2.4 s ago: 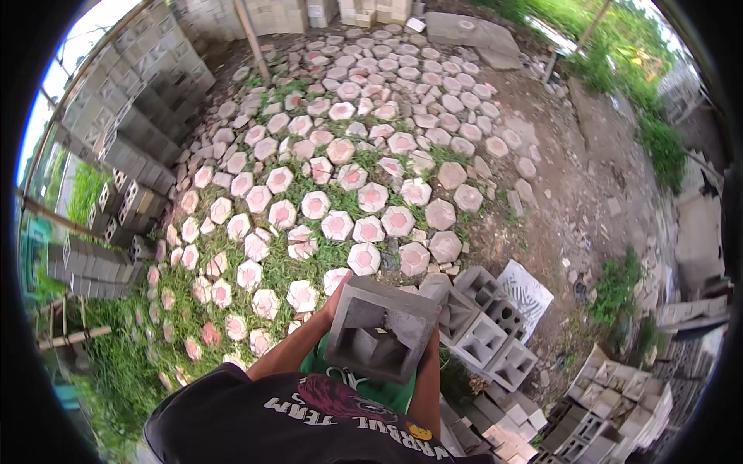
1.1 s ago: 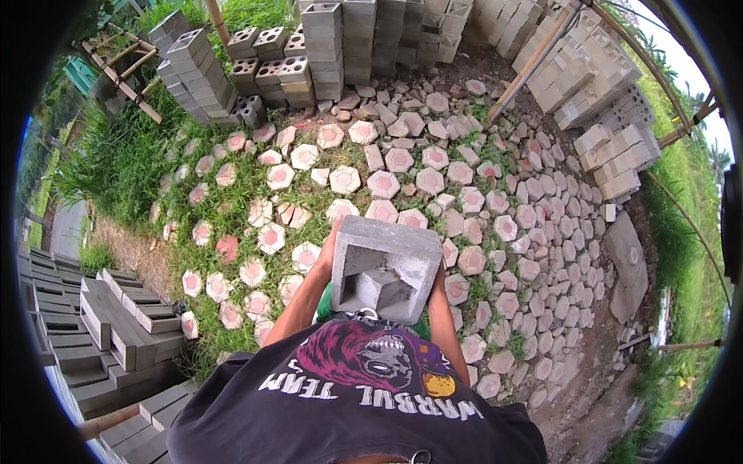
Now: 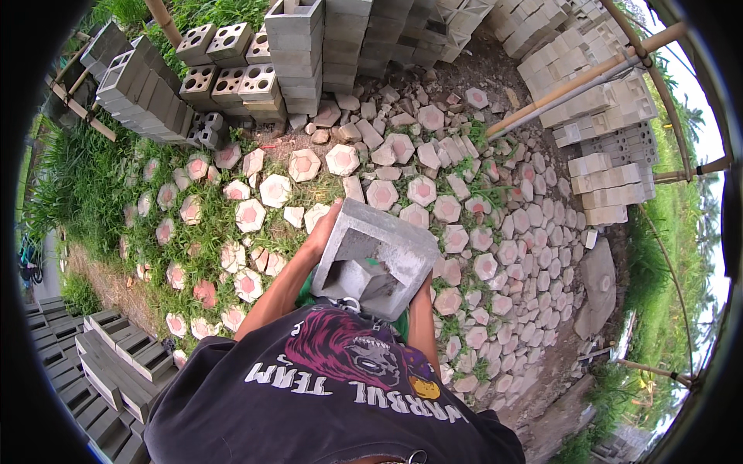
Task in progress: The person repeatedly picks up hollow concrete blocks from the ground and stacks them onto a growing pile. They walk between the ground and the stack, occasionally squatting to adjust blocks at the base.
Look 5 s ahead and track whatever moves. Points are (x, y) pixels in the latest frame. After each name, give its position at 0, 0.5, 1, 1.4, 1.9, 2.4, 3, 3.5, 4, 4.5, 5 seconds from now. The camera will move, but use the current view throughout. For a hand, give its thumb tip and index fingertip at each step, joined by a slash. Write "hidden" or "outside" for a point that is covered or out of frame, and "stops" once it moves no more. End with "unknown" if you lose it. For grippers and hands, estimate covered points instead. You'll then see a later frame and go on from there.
square gray hollow concrete block: (374, 260) (394, 164) (395, 118) (394, 118) (360, 123) (349, 117) (339, 114) (337, 112) (336, 112) (334, 105) (333, 105)
left hand: (336, 201)/(354, 215) (345, 127)/(359, 133) (346, 90)/(360, 98) (345, 105)/(357, 112) (329, 129)/(336, 126) (326, 127)/(330, 122) (320, 125)/(321, 122) (317, 125)/(319, 122) (335, 121)/(324, 125) (335, 114)/(322, 117) (331, 112)/(321, 115)
right hand: (427, 250)/(411, 242) (432, 138)/(413, 141) (411, 80)/(396, 91) (396, 90)/(389, 105) (358, 101)/(356, 114) (347, 103)/(344, 103) (339, 101)/(334, 95) (342, 100)/(341, 92) (348, 112)/(352, 119) (347, 107)/(348, 109) (344, 106)/(348, 111)

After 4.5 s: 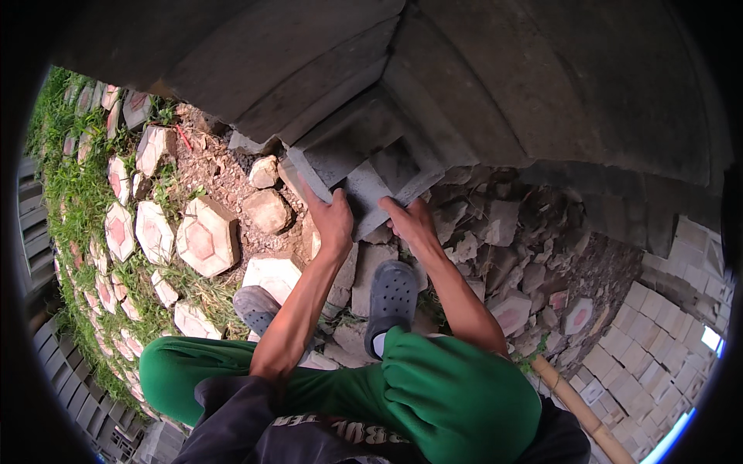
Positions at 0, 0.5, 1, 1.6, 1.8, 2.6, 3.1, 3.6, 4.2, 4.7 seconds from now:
small white stone: (264, 172) (264, 172) (264, 172) (264, 172) (264, 172) (264, 172) (271, 163) (284, 188) (326, 221) (327, 221)
flat dark gray stone: hidden hidden (360, 249) (376, 231) stops
left hand: (339, 192)/(307, 169) (333, 182)/(308, 163) (298, 197)/(294, 196) (326, 235)/(307, 228) (328, 235)/(311, 222) (329, 224)/(323, 210) (282, 167)/(257, 154) (299, 198)/(274, 177) (336, 232)/(318, 203) (315, 202)/(310, 188)
right hand: (383, 202)/(387, 199) (379, 196)/(383, 207) (376, 232)/(387, 230) (377, 239)/(386, 213) (373, 239)/(390, 206) (375, 235)/(389, 207) (378, 224)/(377, 210) (379, 205)/(379, 194) (383, 204)/(376, 199) (408, 213)/(405, 213)

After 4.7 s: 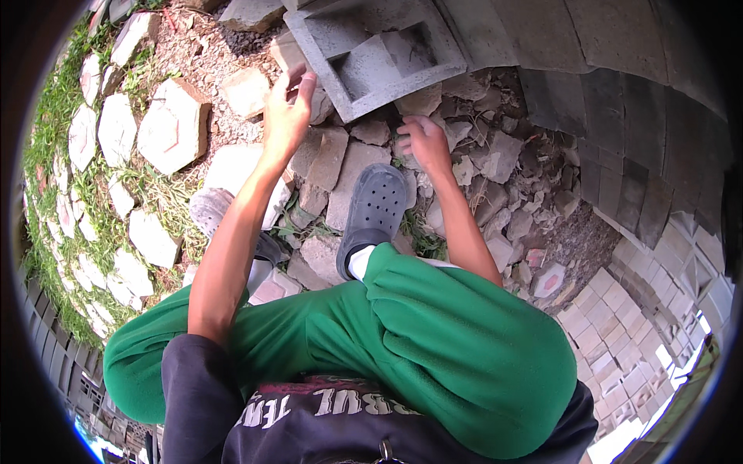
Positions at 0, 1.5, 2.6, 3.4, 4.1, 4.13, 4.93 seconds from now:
small white stone: (318, 104) (244, 136) stops
rectangular beige paver piece: (320, 157) (320, 157) (320, 157) (320, 157) (325, 157) (324, 158) (314, 192)
flat dark gray stone: (370, 131) (373, 129) (353, 123) (360, 124) (381, 132) stops
left hand: (309, 80)/(303, 69) (303, 70)/(308, 80) (320, 65)/(314, 70) (329, 112)/(313, 101) (341, 157)/(307, 116) (343, 160)/(307, 115) (328, 200)/(313, 156)
right hand: (410, 117)/(403, 119) (365, 151)/(394, 116) (352, 140)/(367, 115) (351, 140)/(373, 102) (387, 140)/(404, 118) (384, 139)/(401, 116) (397, 149)/(390, 125)

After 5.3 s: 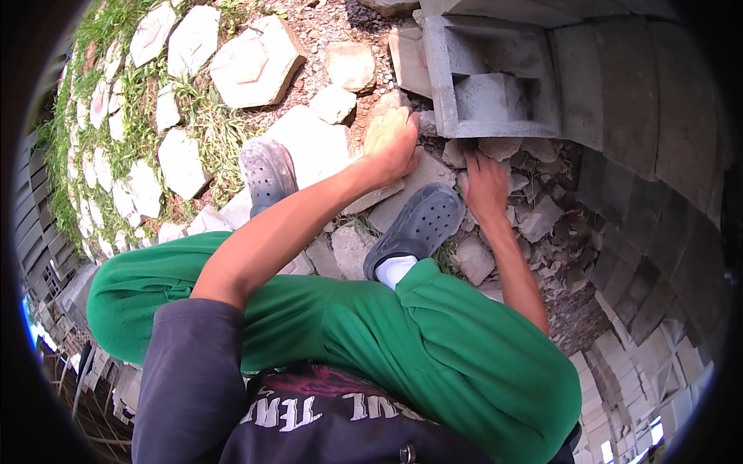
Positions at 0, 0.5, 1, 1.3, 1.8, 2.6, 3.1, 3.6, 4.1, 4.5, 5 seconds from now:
square gray hollow concrete block: (492, 77) (492, 77) (492, 77) (492, 77) (493, 76) (491, 77) (489, 77) (487, 83) (483, 85) (474, 79) (484, 91)
left hand: (418, 155)/(413, 118) (425, 138)/(421, 115) (424, 140)/(420, 118) (423, 136)/(425, 116) (429, 137)/(426, 115) (412, 163)/(410, 134) (393, 203)/(387, 155) (387, 207)/(389, 153) (461, 139)/(481, 107) (470, 136)/(476, 104) (445, 127)/(470, 92)
right hand: (466, 176)/(471, 158) (448, 165)/(464, 148) (461, 166)/(466, 156) (450, 164)/(465, 149) (449, 125)/(469, 121) (443, 138)/(467, 122) (452, 136)/(474, 125) (458, 139)/(475, 127) (470, 153)/(494, 128) (481, 335)/(502, 327) (485, 246)/(500, 242)

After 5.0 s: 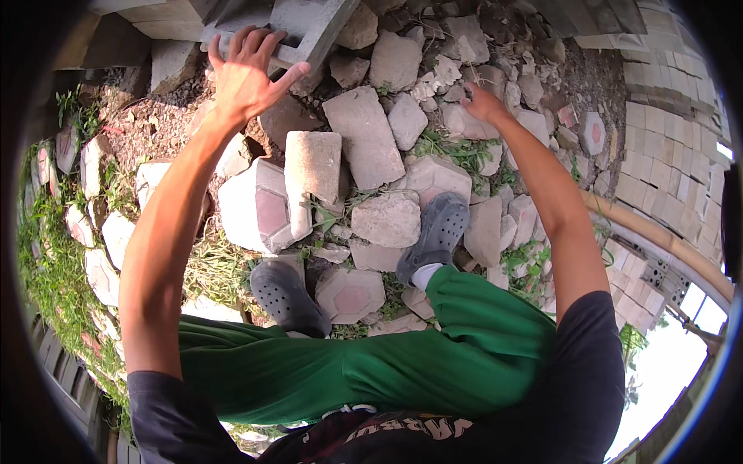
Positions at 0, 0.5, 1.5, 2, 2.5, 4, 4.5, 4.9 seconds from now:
square gray hollow concrete block: (290, 21) (293, 13) (303, 9) stops
small rough gray stone: (296, 84) (296, 84) (296, 84) (296, 84) (296, 84) (296, 84) (297, 81) (280, 81)
small rubble chip: hidden (454, 86) (346, 70) (334, 72) (332, 72) hidden hidden hidden
left hand: (298, 68)/(278, 32) (277, 64)/(266, 31) (276, 56)/(251, 30) (276, 55)/(254, 26) (277, 56)/(253, 30) (278, 56)/(253, 32) (280, 57)/(256, 31) (277, 66)/(252, 41)
right hand: (461, 101)/(466, 86) (446, 86)/(462, 81) (319, 75)/(332, 65) (316, 85)/(329, 64) (304, 83)/(327, 68) (302, 85)/(317, 73) (294, 85)/(315, 80) (296, 81)/(311, 75)

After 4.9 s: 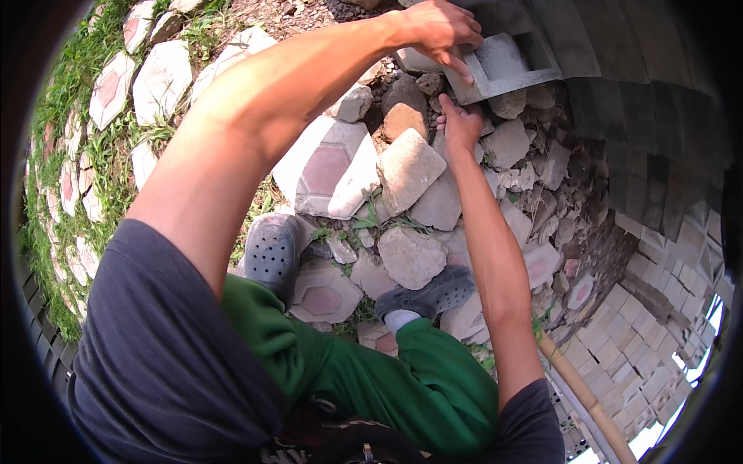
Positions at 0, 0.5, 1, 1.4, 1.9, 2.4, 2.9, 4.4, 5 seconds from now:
square gray hollow concrete block: (499, 55) (501, 57) (502, 57) (502, 54) (500, 56) (499, 57) (492, 76) (496, 49) (496, 51)
small rough gray stone: (430, 84) (430, 84) (437, 91) (441, 86) (439, 82) hidden hidden (439, 99) (439, 99)
left hand: (462, 79)/(461, 43) (471, 72)/(469, 38) (473, 72)/(468, 37) (473, 72)/(469, 36) (472, 73)/(470, 37) (472, 71)/(469, 35) (467, 70)/(474, 36) (454, 56)/(469, 26) (458, 57)/(469, 25)
right hand: (440, 96)/(448, 102) (418, 94)/(448, 84) (426, 100)/(450, 91) (435, 95)/(453, 89) (430, 96)/(438, 85) (431, 93)/(440, 90) (429, 119)/(430, 118) (461, 82)/(479, 84) (451, 84)/(464, 81)

